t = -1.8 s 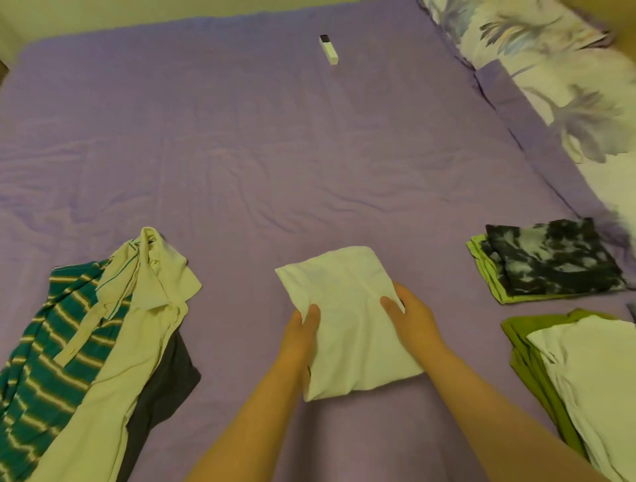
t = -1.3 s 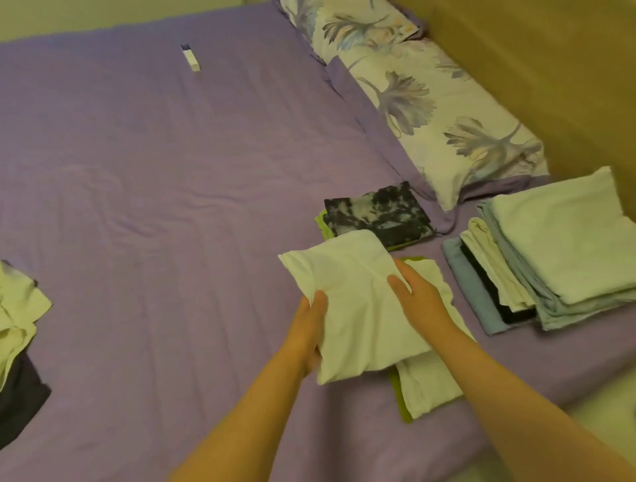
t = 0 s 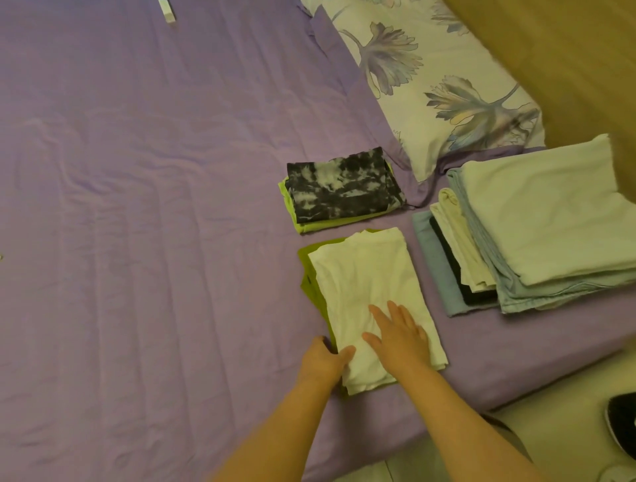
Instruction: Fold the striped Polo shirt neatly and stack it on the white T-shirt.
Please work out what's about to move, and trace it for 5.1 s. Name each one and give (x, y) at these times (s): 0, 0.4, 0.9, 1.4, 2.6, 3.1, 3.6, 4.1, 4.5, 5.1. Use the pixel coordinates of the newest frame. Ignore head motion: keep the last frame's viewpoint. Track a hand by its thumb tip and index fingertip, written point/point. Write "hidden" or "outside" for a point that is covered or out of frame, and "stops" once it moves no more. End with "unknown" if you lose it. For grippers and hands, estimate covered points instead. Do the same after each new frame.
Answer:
left hand: (354, 346)/(332, 344) (281, 376)/(273, 362) outside outside outside outside outside outside unknown
right hand: (365, 329)/(372, 302) (325, 361)/(335, 343) outside/(10, 446) outside outside outside outside outside unknown

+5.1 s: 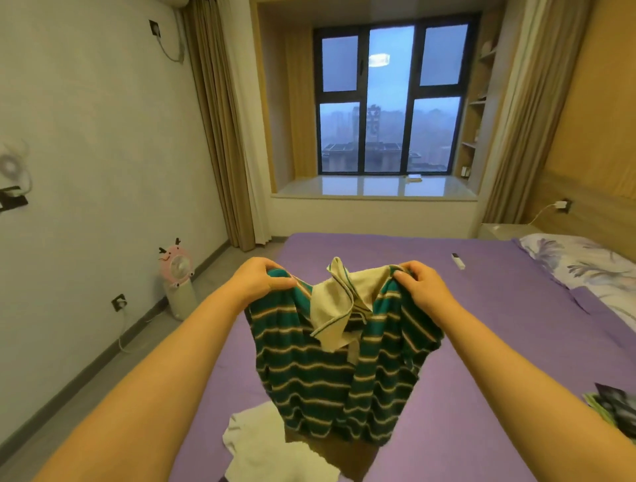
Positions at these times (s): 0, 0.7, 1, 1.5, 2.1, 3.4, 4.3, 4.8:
green striped polo shirt: (336, 368) (472, 434) (550, 453) outside outside outside (483, 479) (488, 478)
left hand: (297, 279)/(288, 275) (423, 312)/(417, 315) (470, 300)/(465, 303) (571, 369)/(566, 382) (507, 411)/(503, 417) (470, 413)/(465, 412) (452, 376)/(449, 376) (445, 390)/(443, 389)
right hand: (395, 268)/(392, 271) (595, 330)/(586, 336) outside outside (600, 409)/(595, 411) (489, 409)/(486, 403) (462, 380)/(463, 381) (473, 372)/(469, 377)

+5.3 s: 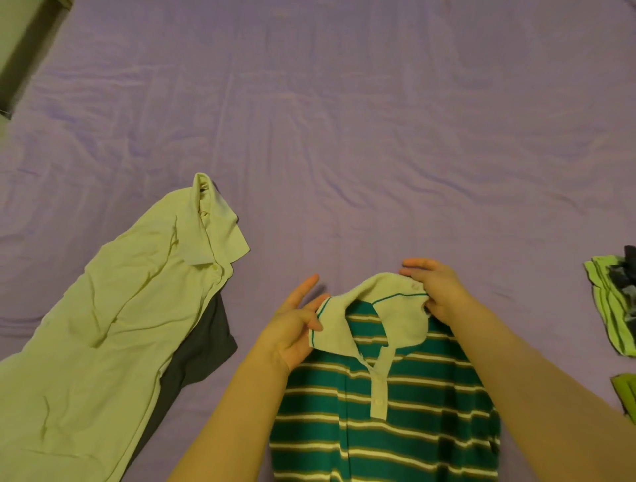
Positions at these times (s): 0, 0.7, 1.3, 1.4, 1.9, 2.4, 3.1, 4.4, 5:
green striped polo shirt: (380, 422) (384, 423) (385, 415) (384, 416) (382, 421) (380, 428) (381, 440) (391, 428) (388, 443)
left hand: (323, 329)/(326, 280) (367, 287)/(361, 287) (407, 287)/(408, 288) (408, 288)/(412, 290) (382, 266)/(379, 279) (397, 305)/(391, 312) (371, 314)/(374, 317) (394, 312)/(389, 315) (356, 315)/(360, 289)
right hand: (405, 273)/(401, 265) (419, 296)/(423, 283) (424, 288)/(437, 289) (417, 303)/(428, 294) (435, 332)/(436, 302) (436, 326)/(440, 295) (398, 338)/(392, 329) (433, 284)/(430, 273) (473, 331)/(486, 304)

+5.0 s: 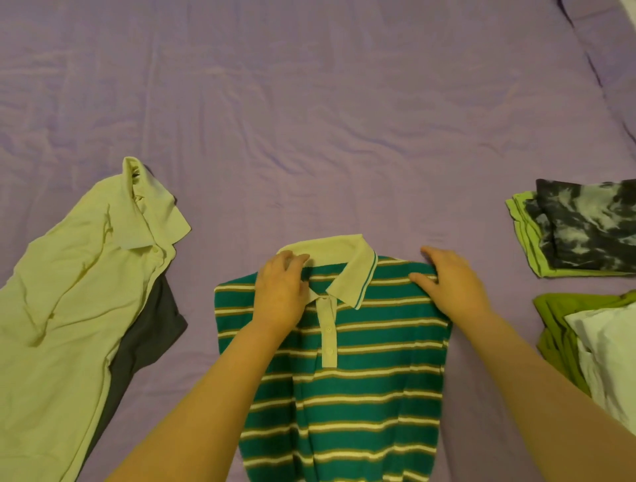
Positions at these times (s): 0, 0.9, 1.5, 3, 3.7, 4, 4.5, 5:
green striped polo shirt: (340, 388) (325, 384) (335, 405) (338, 419) (333, 336) (326, 325) (332, 326) (323, 333)
left hand: (301, 276)/(303, 251) (223, 287)/(200, 258) (265, 450)/(264, 446) outside (272, 279)/(281, 279) (278, 297)/(265, 281) (243, 372)/(205, 359) (210, 376)/(213, 354)
right hand: (411, 275)/(422, 250) (287, 309)/(283, 280) (369, 454)/(361, 418) (428, 475)/(428, 453) (389, 280)/(386, 266) (357, 312)/(361, 272) (320, 383)/(318, 339) (297, 369)/(294, 341)

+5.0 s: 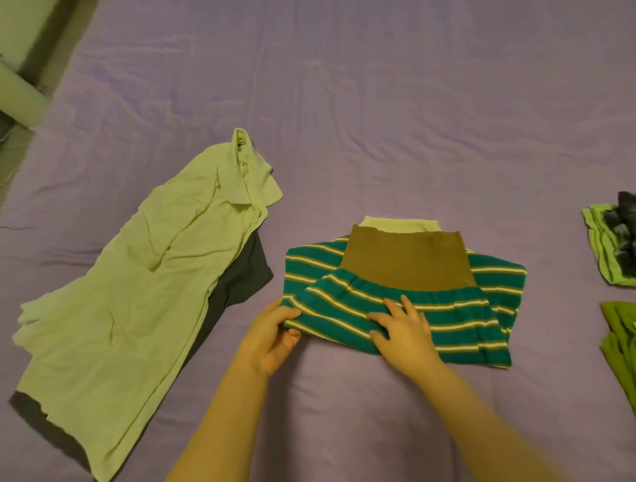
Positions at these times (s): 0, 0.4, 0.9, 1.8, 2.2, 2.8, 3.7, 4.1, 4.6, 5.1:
green striped polo shirt: (399, 296) (434, 292) (462, 297) (462, 302) (454, 304) (456, 303) outside outside outside outside
left hand: (301, 314)/(306, 296) (390, 323)/(400, 279) (472, 321)/(475, 275) (449, 310)/(449, 285) (422, 282)/(402, 279) (421, 287)/(409, 284) outside/(632, 330) outside outside outside
right hand: (369, 326)/(366, 303) (348, 267)/(371, 239) (486, 277)/(478, 268) (494, 314)/(507, 300) (499, 312)/(517, 303) (509, 276)/(536, 280) outside outside outside outside

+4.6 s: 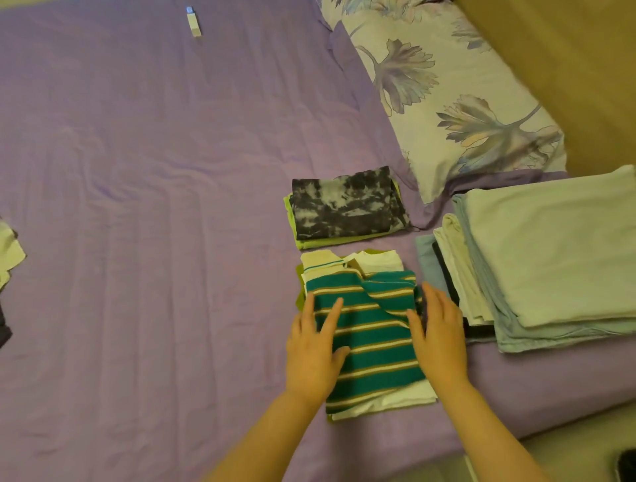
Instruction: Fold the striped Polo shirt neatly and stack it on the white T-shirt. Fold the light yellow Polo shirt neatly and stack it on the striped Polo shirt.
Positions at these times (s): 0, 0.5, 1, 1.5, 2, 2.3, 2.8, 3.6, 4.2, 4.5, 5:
light yellow polo shirt: (8, 253) (8, 253) (8, 253) (8, 253) (8, 253) (8, 253) (8, 253) outside outside outside hidden
left hand: (345, 340)/(335, 294) (356, 352)/(342, 310) (243, 370)/(241, 355) outside outside outside outside outside outside unknown
right hand: (408, 311)/(421, 284) (381, 313)/(386, 285) (267, 355)/(278, 325) outside outside outside outside outside/(8, 232) outside outside unknown

